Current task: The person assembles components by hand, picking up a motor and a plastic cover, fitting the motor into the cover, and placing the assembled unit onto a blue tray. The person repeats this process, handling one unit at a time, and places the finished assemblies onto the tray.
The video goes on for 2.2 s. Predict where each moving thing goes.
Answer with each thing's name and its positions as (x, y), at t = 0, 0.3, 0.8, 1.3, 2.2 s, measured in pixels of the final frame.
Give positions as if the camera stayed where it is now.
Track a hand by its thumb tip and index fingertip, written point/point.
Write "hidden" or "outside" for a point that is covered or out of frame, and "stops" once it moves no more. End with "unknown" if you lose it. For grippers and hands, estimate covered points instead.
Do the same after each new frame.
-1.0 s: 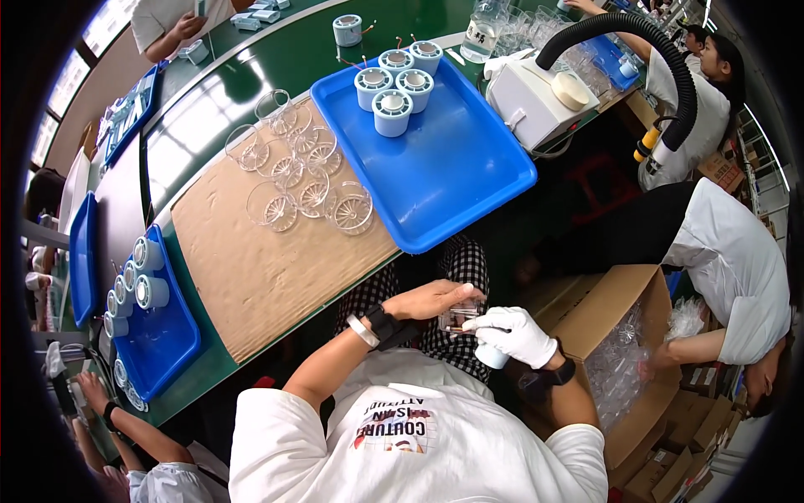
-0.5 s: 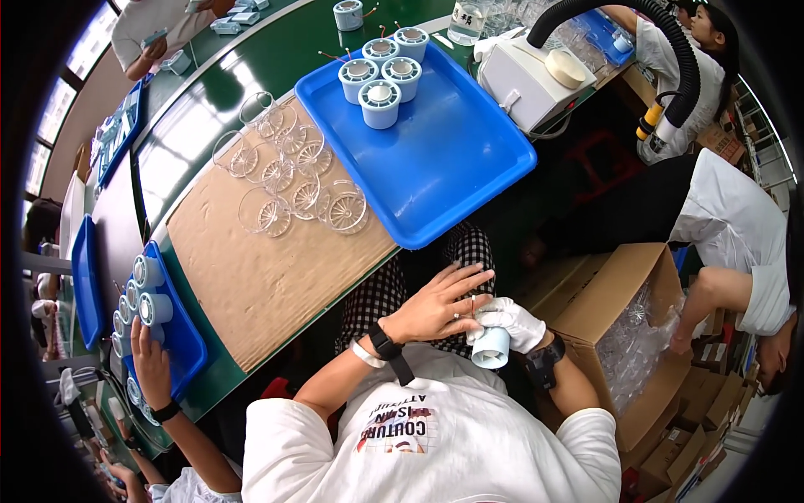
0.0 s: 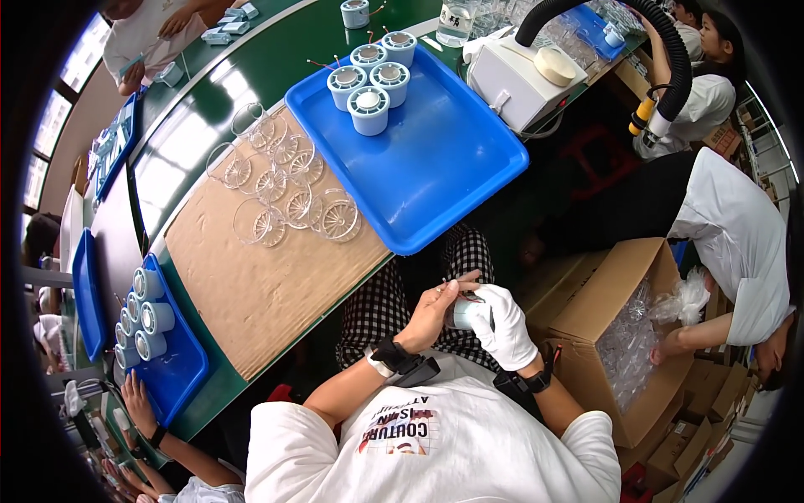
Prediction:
light blue motor with wires: (469, 313) (483, 312) (476, 326) (412, 353) (166, 162)
clear plastic cover: (457, 312) (473, 310) (464, 325) (407, 343) (163, 158)
left hand: (457, 282)/(477, 293) (463, 322)/(479, 298) (465, 353)/(474, 303) (413, 344)/(426, 305) (171, 163)/(148, 157)
right hand: (471, 318)/(481, 288) (484, 341)/(501, 287) (487, 356)/(497, 295) (407, 382)/(397, 317) (352, 132)/(354, 110)

